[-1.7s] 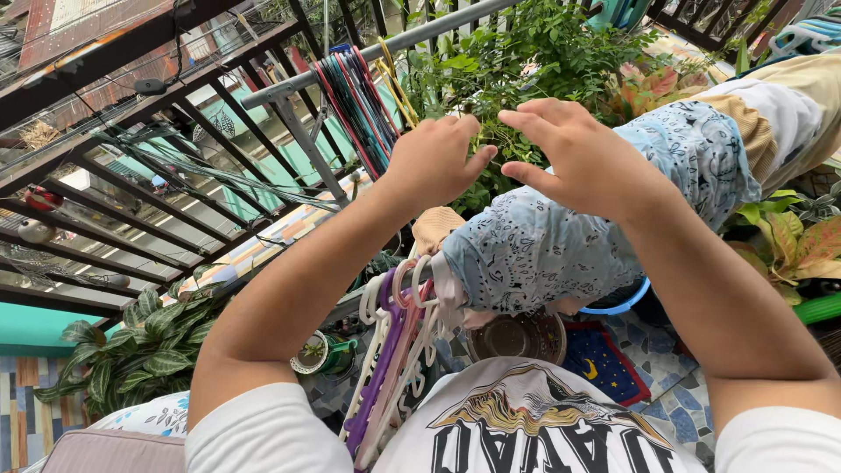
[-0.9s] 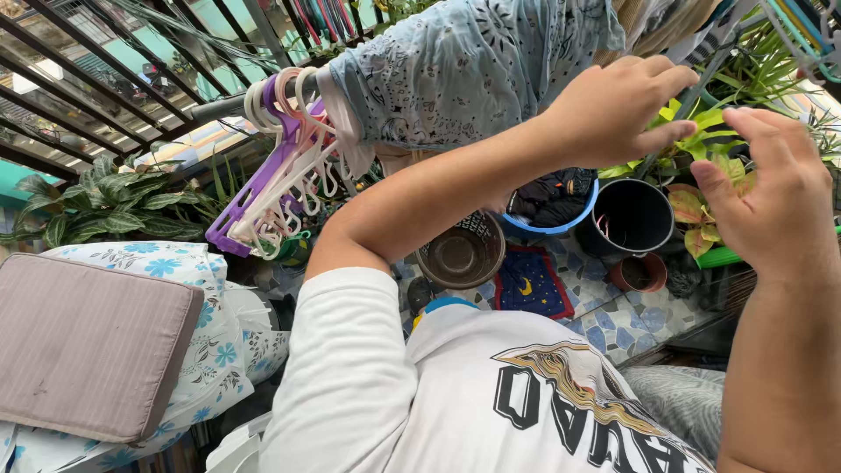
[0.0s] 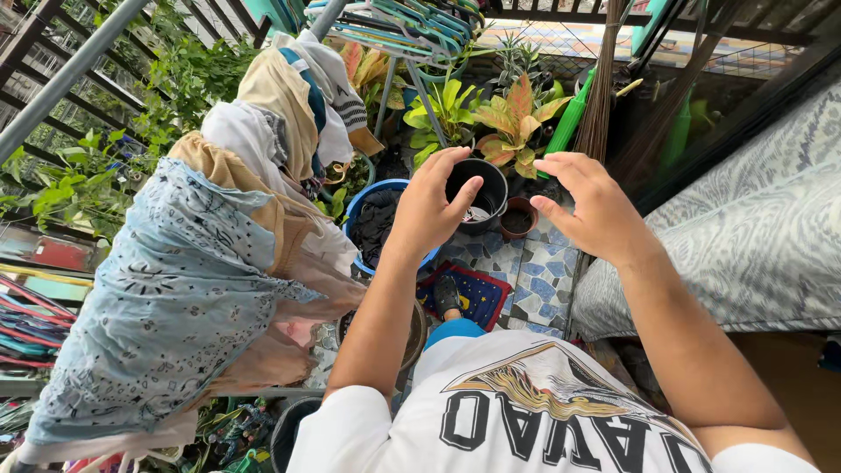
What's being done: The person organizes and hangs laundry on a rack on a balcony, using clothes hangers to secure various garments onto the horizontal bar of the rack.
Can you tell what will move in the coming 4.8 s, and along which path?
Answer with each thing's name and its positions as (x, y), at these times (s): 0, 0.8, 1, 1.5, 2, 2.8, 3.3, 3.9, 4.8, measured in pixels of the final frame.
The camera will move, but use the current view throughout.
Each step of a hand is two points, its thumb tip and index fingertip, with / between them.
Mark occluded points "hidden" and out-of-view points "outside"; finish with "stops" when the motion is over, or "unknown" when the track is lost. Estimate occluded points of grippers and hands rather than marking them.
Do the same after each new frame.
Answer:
white plastic hanger: hidden (400, 31) (400, 31) (403, 25) (429, 10) (464, 50) (466, 133) (389, 298) (201, 332)
left hand: (479, 180)/(466, 149) (454, 55)/(441, 42) (453, 32)/(434, 24) (450, 1)/(452, 14) outside (465, 9)/(459, 19) (463, 102)/(458, 121) (372, 304)/(373, 315) (136, 362)/(130, 341)
right hand: (535, 203)/(538, 165) (459, 66)/(462, 42) (464, 39)/(466, 16) outside outside (463, 16)/(463, 12) (462, 111)/(460, 108) (380, 303)/(374, 297) (185, 345)/(162, 341)

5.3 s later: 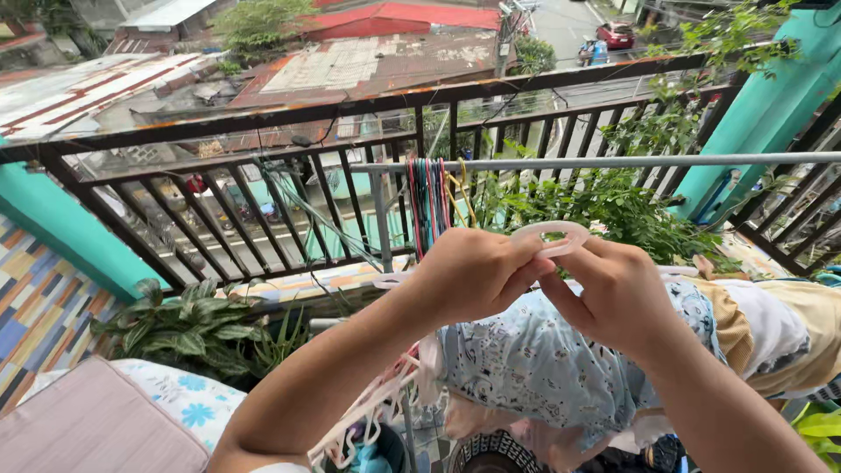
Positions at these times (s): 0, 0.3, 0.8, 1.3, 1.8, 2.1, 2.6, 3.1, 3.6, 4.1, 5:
white plastic hanger: (545, 273) (555, 232) (546, 192) (498, 214) (483, 232) (479, 227) (431, 214) stops
left hand: (547, 269)/(529, 264) (546, 208)/(532, 208) (495, 167)/(496, 156) (471, 181)/(477, 166) (467, 173)/(467, 169) (480, 191)/(471, 182) (501, 237)/(497, 232) (642, 427)/(635, 399) outside outside outside
right hand: (543, 271)/(547, 254) (551, 207)/(555, 202) (546, 173)/(541, 158) (507, 196)/(509, 191) (467, 209)/(477, 212) (480, 217)/(489, 198) (535, 257)/(541, 223) outside/(707, 467) outside outside outside

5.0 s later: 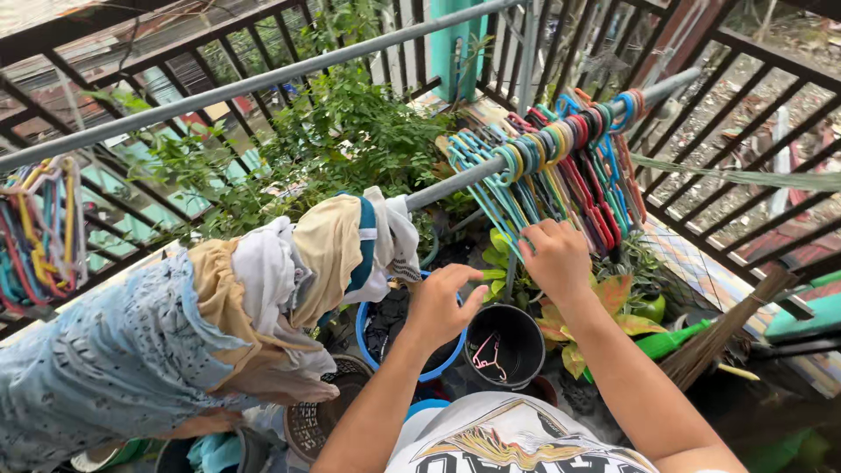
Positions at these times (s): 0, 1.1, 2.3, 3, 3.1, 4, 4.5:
mint green plastic hanger: (493, 197) (494, 211) (418, 415) outside outside outside (2, 148)
left hand: (485, 290)/(480, 278) (467, 277)/(466, 260) (412, 418)/(409, 405) outside outside outside outside
right hand: (522, 243)/(525, 235) (542, 240)/(547, 233) (424, 411)/(420, 399) outside outside outside outside

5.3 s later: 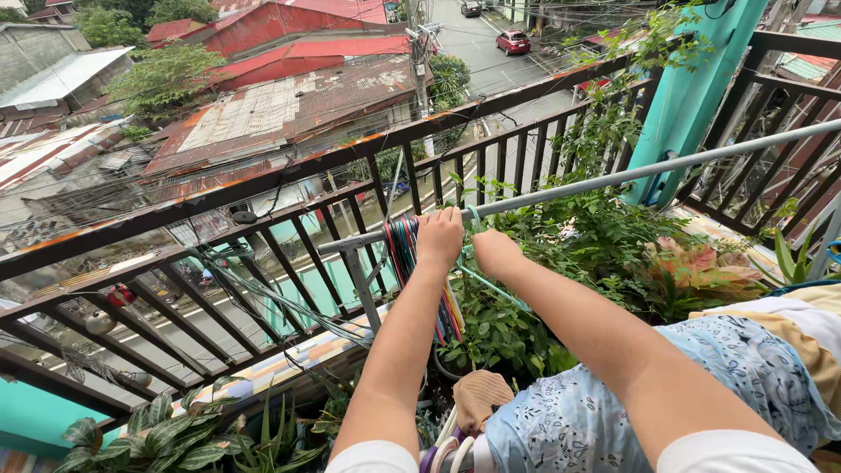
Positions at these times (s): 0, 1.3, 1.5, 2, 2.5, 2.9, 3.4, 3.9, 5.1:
mint green plastic hanger: (485, 271) (426, 295) stops
left hand: (457, 222)/(455, 209) (497, 339)/(495, 283) (544, 378)/(548, 316) outside outside outside outside outside outside
right hand: (485, 255)/(483, 253) (512, 357)/(501, 310) (600, 447)/(591, 386) outside outside outside outside outside outside

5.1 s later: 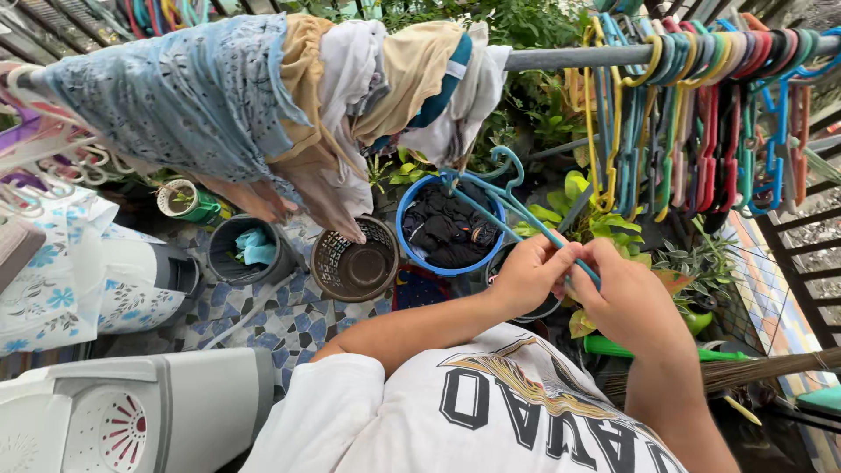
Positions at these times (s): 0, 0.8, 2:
blue plastic hanger: (510, 208) (54, 391) outside
left hand: (571, 248)/(578, 258) (161, 352)/(194, 354) outside
right hand: (574, 269)/(582, 263) (177, 386)/(198, 380) outside

